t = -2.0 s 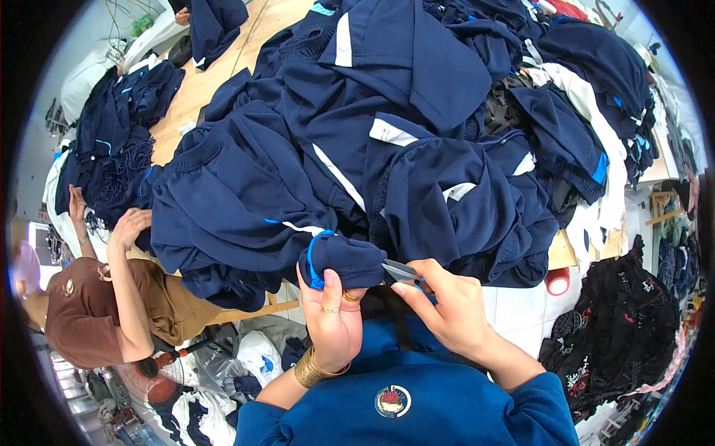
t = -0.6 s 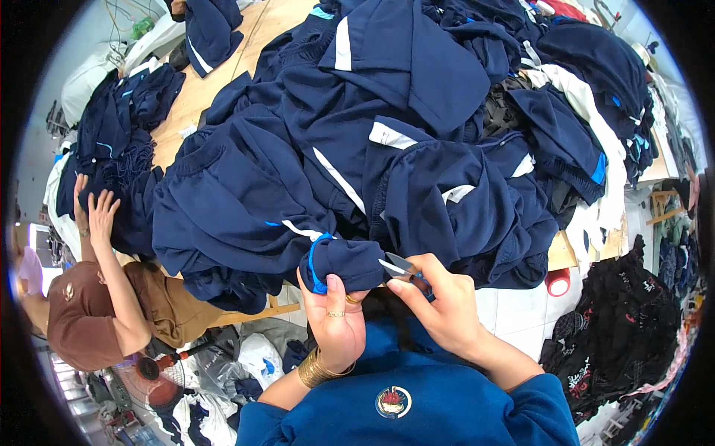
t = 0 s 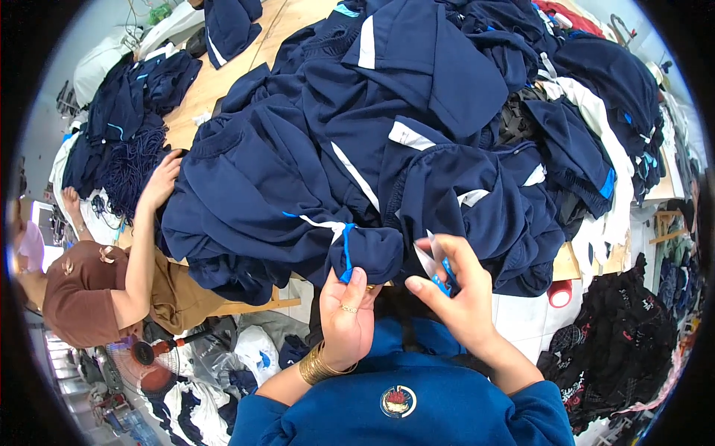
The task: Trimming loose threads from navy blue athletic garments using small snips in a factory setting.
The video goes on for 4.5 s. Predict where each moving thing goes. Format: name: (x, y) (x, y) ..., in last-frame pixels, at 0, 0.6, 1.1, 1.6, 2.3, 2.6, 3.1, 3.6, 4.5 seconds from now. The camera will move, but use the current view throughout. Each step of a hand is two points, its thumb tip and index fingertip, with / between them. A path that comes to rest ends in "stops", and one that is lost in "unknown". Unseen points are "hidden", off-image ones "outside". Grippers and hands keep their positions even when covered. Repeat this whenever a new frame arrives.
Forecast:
blue-handled thread snips: (441, 269) (428, 292) (421, 295) (424, 292) (430, 286) (448, 264) (441, 266) (440, 258) (426, 306)
left hand: (349, 269)/(363, 243) (374, 274)/(379, 261) (382, 285)/(379, 276) (385, 286)/(383, 273) (389, 289)/(383, 272) (388, 288)/(385, 272) (377, 274)/(384, 261) (362, 270)/(383, 261) (371, 276)/(390, 260)
right hand: (410, 277)/(424, 250) (404, 302)/(417, 286) (400, 308)/(420, 295) (403, 302)/(423, 294) (411, 298)/(426, 283) (419, 270)/(422, 255) (410, 276)/(413, 270) (415, 264)/(412, 266) (405, 306)/(410, 302)

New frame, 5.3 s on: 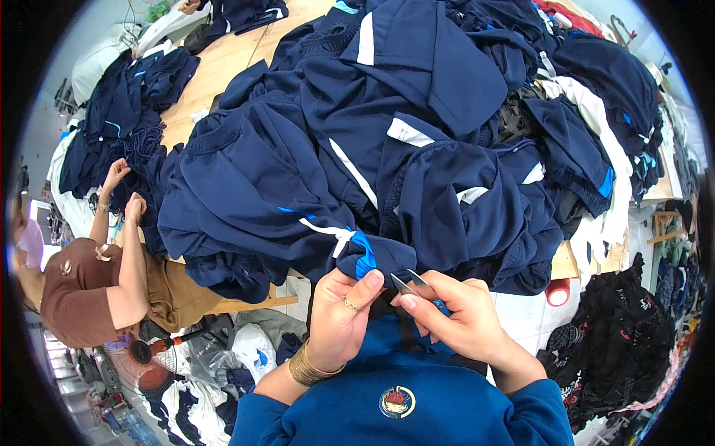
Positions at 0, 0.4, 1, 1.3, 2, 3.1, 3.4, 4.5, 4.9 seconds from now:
blue-handled thread snips: (423, 302) (424, 300) (425, 297) (426, 292) (425, 290) (441, 269) (436, 269) (410, 274) (404, 265)
left hand: (371, 275)/(388, 258) (373, 275)/(389, 259) (373, 275)/(389, 258) (384, 275)/(391, 260) (387, 278)/(390, 262) (324, 256)/(341, 235) (310, 256)/(326, 234) (290, 254)/(309, 230) (309, 262)/(323, 234)
right hand: (404, 305)/(407, 299) (405, 301)/(408, 299) (402, 297)/(408, 288) (397, 298)/(411, 277) (397, 296)/(418, 285) (407, 261)/(399, 243) (398, 263)/(394, 243) (372, 267)/(368, 240) (367, 267)/(363, 252)

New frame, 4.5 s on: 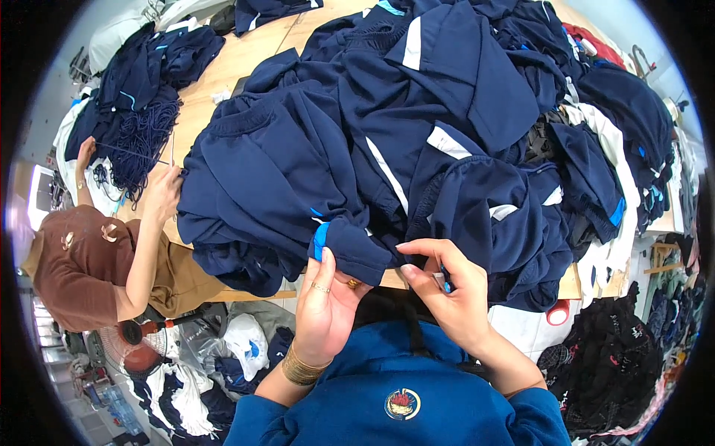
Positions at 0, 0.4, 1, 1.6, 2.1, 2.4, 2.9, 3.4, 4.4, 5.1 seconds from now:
navy track pants with blue and white trim: (286, 197) (284, 198) (282, 199) (282, 199) (283, 201) (281, 198) (279, 196) (275, 197) (263, 204) (266, 197)
blue-handled thread snips: (442, 282) (436, 273) (437, 277) (441, 281) (423, 294) (425, 308) (416, 318) (440, 249) (420, 250) (448, 227)
left hand: (319, 251)/(341, 229) (342, 262)/(355, 234) (377, 275)/(381, 249) (373, 263)/(383, 256) (368, 262)/(389, 258) (371, 263)/(390, 252) (366, 265)/(383, 249) (359, 265)/(362, 254) (354, 256)/(355, 262) (381, 241)/(375, 232)
right hand: (405, 272)/(405, 246) (399, 272)/(396, 256) (400, 279)/(402, 264) (408, 272)/(416, 261) (419, 278)/(406, 249) (410, 279)/(408, 262) (402, 284)/(398, 280) (401, 255)/(402, 250) (380, 278)/(387, 264) (415, 243)/(425, 232)

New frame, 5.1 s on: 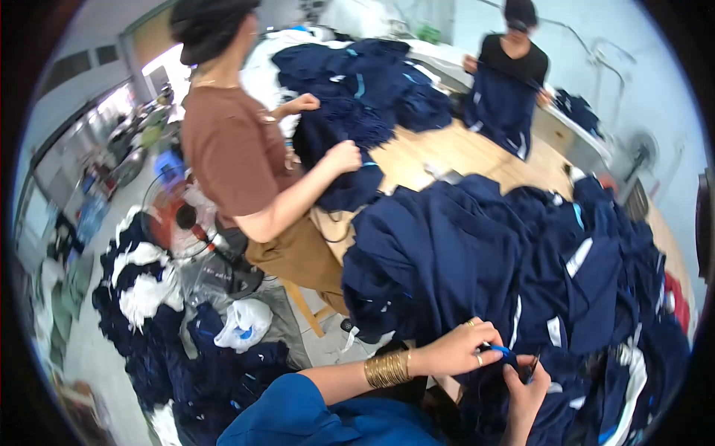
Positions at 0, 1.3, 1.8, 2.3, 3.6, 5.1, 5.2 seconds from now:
navy track pants with blue and white trim: (447, 279) (432, 279) (432, 278) (463, 283) (469, 287) (482, 291) (483, 291)
blue-handled thread snips: (530, 370) (539, 383) (534, 390) (530, 389) (529, 393) (530, 405) (514, 411)
left hand: (497, 355)/(495, 348) (503, 362)/(507, 360) (497, 353)/(502, 355) (488, 367)/(498, 348) (478, 357)/(497, 367) (493, 381)/(501, 345) (494, 380)/(501, 344)
right hand: (506, 369)/(514, 367) (518, 372)/(523, 364) (515, 379)/(518, 380) (506, 381)/(509, 382) (511, 389)/(510, 388) (513, 396)/(525, 390) (498, 403)/(507, 405)

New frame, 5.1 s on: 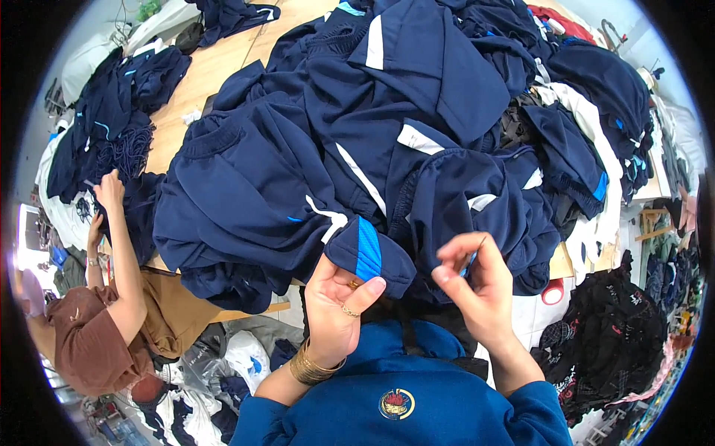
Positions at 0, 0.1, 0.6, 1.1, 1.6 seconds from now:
blue-handled thread snips: (467, 268) (451, 288) (423, 316) (421, 313) (429, 297)
left hand: (382, 283)/(356, 230) (382, 282)/(356, 229) (380, 280)/(354, 229) (384, 283)/(356, 233) (375, 281)/(331, 221)
right hand: (431, 275)/(444, 253) (417, 298)/(436, 285) (401, 312)/(397, 314) (400, 310)/(395, 312) (406, 300)/(405, 301)

